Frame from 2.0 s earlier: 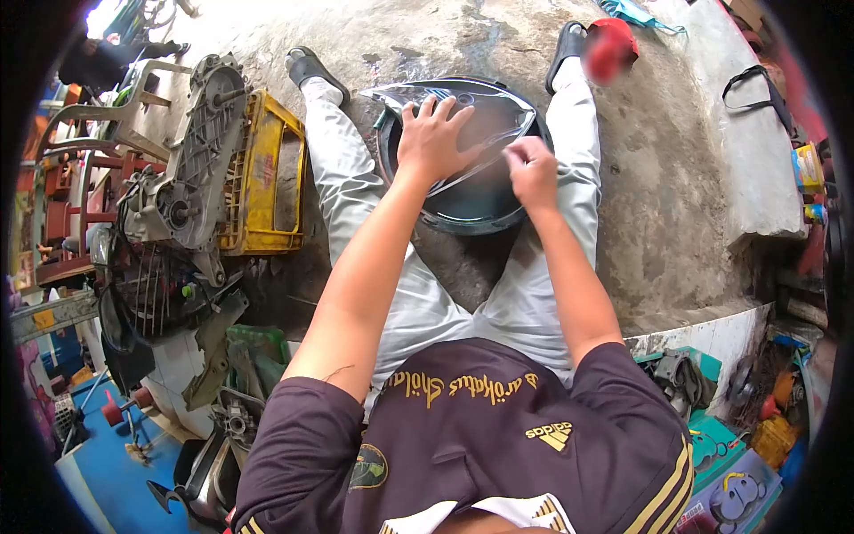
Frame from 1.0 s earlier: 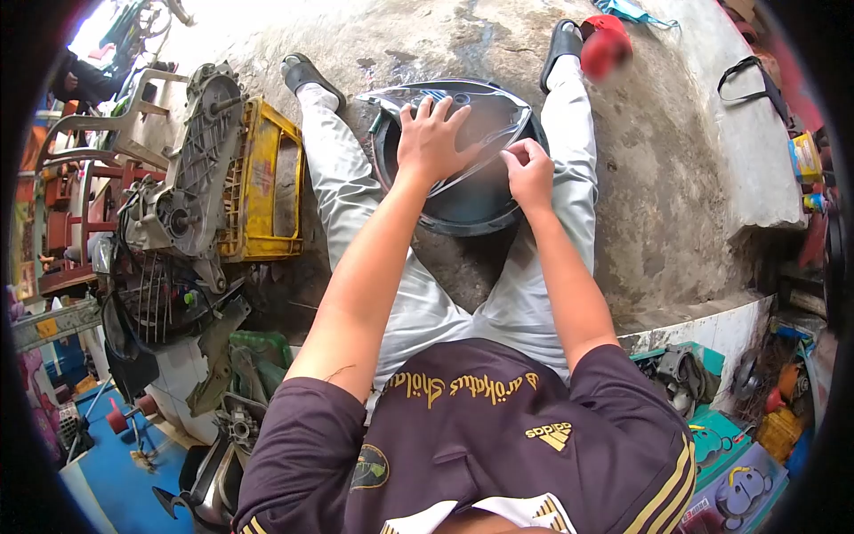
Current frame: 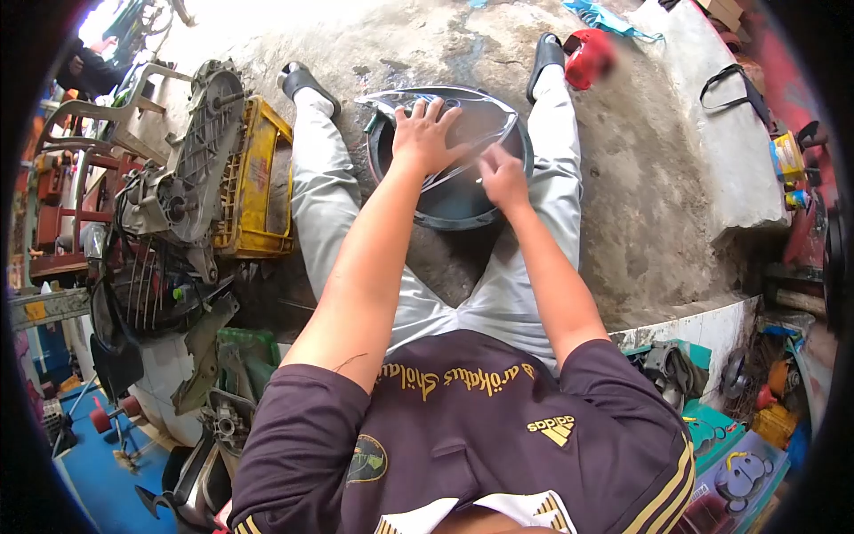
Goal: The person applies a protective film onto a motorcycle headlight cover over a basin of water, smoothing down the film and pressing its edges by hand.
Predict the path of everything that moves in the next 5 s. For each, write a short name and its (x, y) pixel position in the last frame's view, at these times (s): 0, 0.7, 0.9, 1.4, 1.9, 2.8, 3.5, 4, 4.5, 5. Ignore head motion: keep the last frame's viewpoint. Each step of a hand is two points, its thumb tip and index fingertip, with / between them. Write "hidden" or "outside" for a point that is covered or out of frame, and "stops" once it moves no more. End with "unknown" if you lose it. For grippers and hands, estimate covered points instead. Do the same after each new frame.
right hand: (480, 158)/(485, 159) (476, 158)/(480, 156) (477, 156)/(481, 154) (474, 160)/(480, 160) (482, 155)/(485, 155) (484, 158)/(485, 148) (482, 155)/(486, 138) stops

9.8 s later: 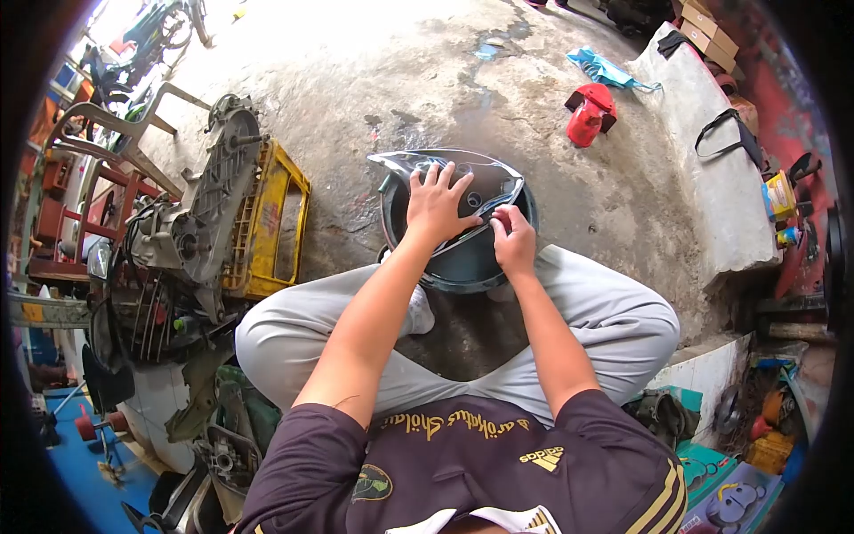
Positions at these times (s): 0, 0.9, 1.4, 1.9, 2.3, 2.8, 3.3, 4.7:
right hand: (495, 219)/(498, 211) (499, 217)/(501, 207) (498, 219)/(501, 210) (497, 218)/(499, 211) (499, 219)/(503, 213) (504, 212)/(507, 204) (506, 212)/(509, 203) (512, 203)/(515, 197)

